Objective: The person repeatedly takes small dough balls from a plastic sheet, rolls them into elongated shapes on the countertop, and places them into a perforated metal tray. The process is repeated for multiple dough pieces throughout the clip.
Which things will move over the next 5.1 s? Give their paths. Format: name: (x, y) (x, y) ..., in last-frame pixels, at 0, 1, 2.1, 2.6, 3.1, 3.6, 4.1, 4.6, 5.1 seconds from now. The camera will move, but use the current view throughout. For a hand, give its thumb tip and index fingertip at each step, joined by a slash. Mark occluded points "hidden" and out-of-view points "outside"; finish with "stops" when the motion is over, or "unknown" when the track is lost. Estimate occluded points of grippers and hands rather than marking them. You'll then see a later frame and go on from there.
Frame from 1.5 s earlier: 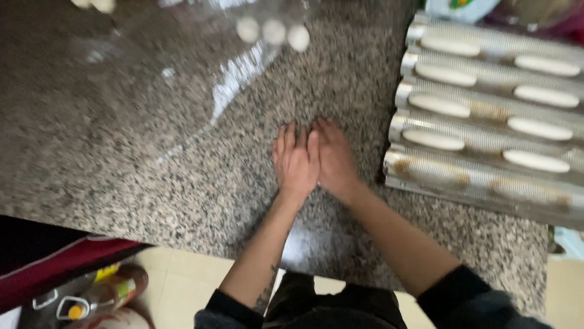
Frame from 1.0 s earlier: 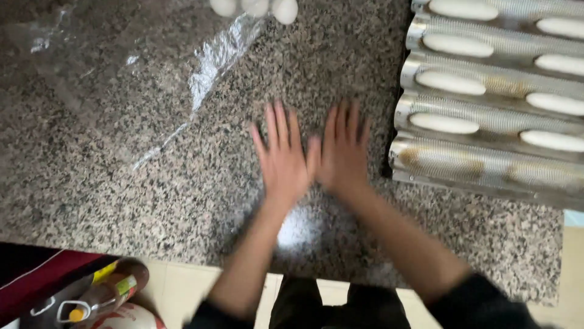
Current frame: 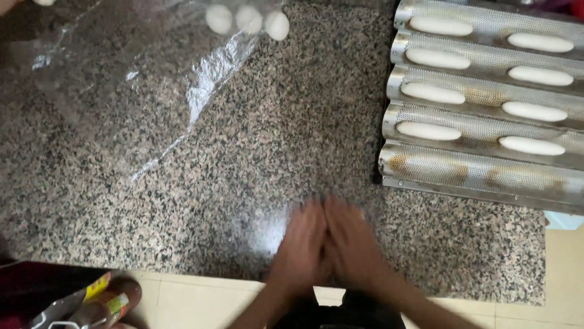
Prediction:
white dough piece: (329, 204) (321, 168) (449, 230) outside outside outside stops
white dough piece: (219, 18) (219, 18) (219, 18) (219, 18) (219, 18) (219, 18) (219, 18) (218, 30) (247, 125)
clear plastic sheet: (144, 78) (144, 78) (144, 78) (144, 78) (144, 78) (144, 78) (144, 78) (140, 67) (161, 92)
left hand: (337, 246)/(329, 209) (331, 126)/(309, 98) (442, 245)/(445, 216) outside outside (446, 194)/(451, 171) (268, 119)/(253, 98) (220, 35)/(219, 45) (241, 119)/(249, 130)
right hand: (320, 237)/(320, 206) (324, 127)/(337, 100) (476, 249)/(466, 231) outside outside outside (303, 198)/(291, 168) (284, 202)/(283, 158) (284, 161)/(287, 138)

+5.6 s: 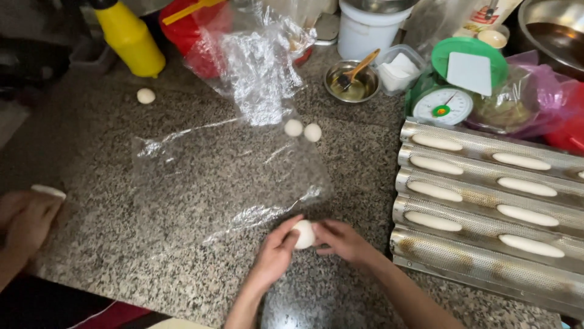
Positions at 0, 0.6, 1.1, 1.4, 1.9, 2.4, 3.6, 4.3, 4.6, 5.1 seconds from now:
white dough piece: (303, 234) (334, 238) (336, 238) (330, 243) (360, 209) (330, 238) (330, 236) (331, 243) stops
left hand: (297, 233)/(303, 215) (325, 216)/(333, 225) (323, 225)/(347, 243) (336, 228)/(349, 236) (347, 226)/(354, 208) (321, 274)/(324, 248) (326, 269)/(327, 246) (330, 277)/(330, 251) stops
right hand: (314, 228)/(306, 229) (342, 230)/(324, 232) (346, 218)/(335, 241) (329, 224)/(325, 248) (401, 223)/(380, 225) (334, 274)/(336, 247) (337, 268)/(332, 248) (339, 277)/(336, 255) (339, 275)/(333, 255) (332, 279)/(332, 251)

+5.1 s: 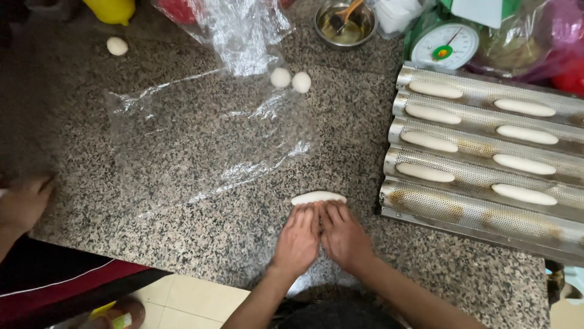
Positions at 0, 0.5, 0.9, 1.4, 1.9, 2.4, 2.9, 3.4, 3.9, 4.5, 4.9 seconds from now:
white dough piece: (318, 197) (318, 202) (315, 204) (319, 204) (319, 215) (328, 252) (322, 226) (317, 204) (322, 225) (329, 255) (353, 257)
left hand: (316, 230)/(318, 203) (316, 235)/(318, 210) (311, 231)/(316, 209) (317, 236)/(318, 214) (319, 249)/(316, 236) (326, 288)/(317, 254) (325, 199)/(317, 170) (330, 169)/(317, 148) (332, 203)/(318, 175) (311, 269)/(306, 228) (338, 264)/(342, 247)
right hand: (319, 231)/(320, 204) (318, 232)/(319, 210) (326, 227)/(323, 205) (321, 231)/(322, 215) (328, 248)/(322, 231) (318, 281)/(312, 254) (312, 198)/(319, 168) (319, 172)/(332, 148) (319, 204)/(329, 178) (349, 272)/(352, 231) (362, 271)/(357, 256)

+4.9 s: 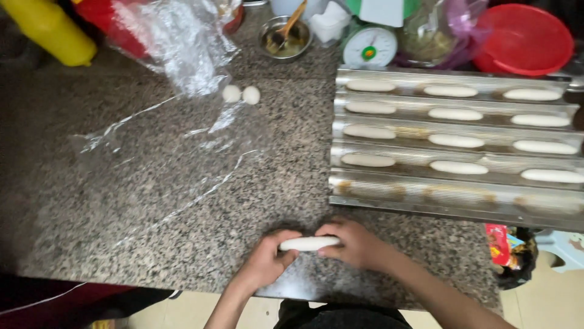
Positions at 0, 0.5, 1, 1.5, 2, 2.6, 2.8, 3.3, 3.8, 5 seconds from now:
white dough piece: (309, 243) (373, 189) (366, 186) stops
white dough piece: (251, 95) (251, 95) (251, 95) (251, 95) (248, 91) (285, 141) (282, 163) (273, 176) (277, 176) (283, 177)
clear plastic sheet: (169, 160) (169, 160) (169, 160) (162, 133) (155, 133) stops
left hand: (297, 252)/(301, 236) (358, 191)/(362, 182) (330, 185)/(337, 174) (223, 161)/(209, 166) (246, 97)/(248, 89) (277, 125)/(284, 125) (271, 145)/(283, 146) (256, 161)/(267, 162) (258, 164)/(285, 176) (278, 205)/(280, 184)
right hand: (319, 254)/(315, 242) (389, 192)/(387, 186) (394, 194)/(394, 178) (275, 178)/(273, 162) (229, 173)/(236, 152) (294, 145)/(301, 141) (281, 159)/(283, 160) (257, 169)/(254, 175) (272, 157)/(269, 176) (282, 200)/(280, 178)

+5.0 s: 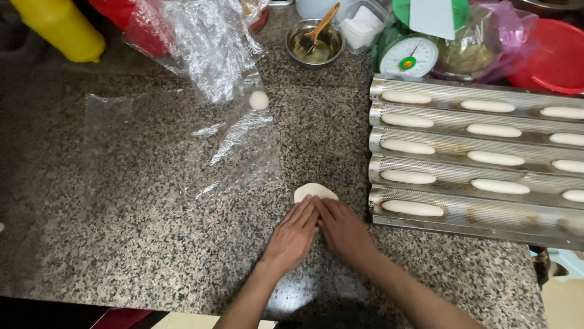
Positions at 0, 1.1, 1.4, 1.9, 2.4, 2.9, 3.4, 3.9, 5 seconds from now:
white dough piece: (316, 195) (313, 194) (317, 197) (317, 200) (316, 203) (317, 207) (319, 209) (316, 208) hidden
left hand: (317, 228)/(318, 205) (315, 220)/(314, 197) (316, 224)/(317, 202) (316, 229)/(315, 203) (316, 237)/(316, 212) (317, 241)/(316, 213) (320, 241)/(318, 215) (316, 237)/(316, 211) (313, 201)/(300, 181)
right hand: (319, 221)/(316, 197) (320, 216)/(316, 196) (321, 221)/(316, 206) (320, 228)/(315, 206) (321, 235)/(317, 210) (319, 241)/(318, 215) (323, 240)/(319, 215) (324, 236)/(322, 210) (314, 204)/(318, 177)

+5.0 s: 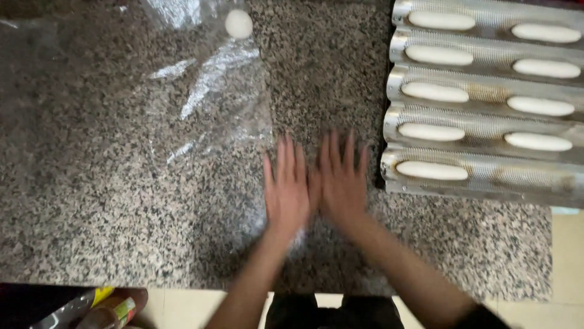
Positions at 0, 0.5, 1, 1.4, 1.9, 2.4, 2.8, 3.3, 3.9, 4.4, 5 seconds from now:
white dough piece: hidden (333, 237) (325, 225) (319, 181) (325, 205) (332, 231) (344, 235) (530, 222) (532, 181) (536, 184) (536, 184)
clear plastic sheet: (141, 87) (141, 87) (141, 87) (141, 87) (141, 87) (141, 87) (141, 87) (141, 87) (141, 87) (141, 87) (109, 71)
left hand: (315, 169)/(298, 142) (345, 283)/(330, 242) (325, 229)/(317, 192) (337, 143)/(320, 112) (332, 190)/(321, 154) (326, 252)/(315, 196) (328, 244)/(336, 229) (506, 229)/(511, 212) (499, 186)/(509, 170) (311, 163)/(297, 144) (246, 59)/(241, 66)
right hand: (315, 169)/(321, 136) (334, 273)/(330, 242) (320, 228)/(321, 196) (317, 146)/(332, 114) (318, 184)/(329, 152) (347, 248)/(360, 202) (354, 245)/(351, 230) (562, 238)/(546, 213) (566, 194)/(559, 178) (458, 170)/(449, 154) (292, 183)/(289, 141)

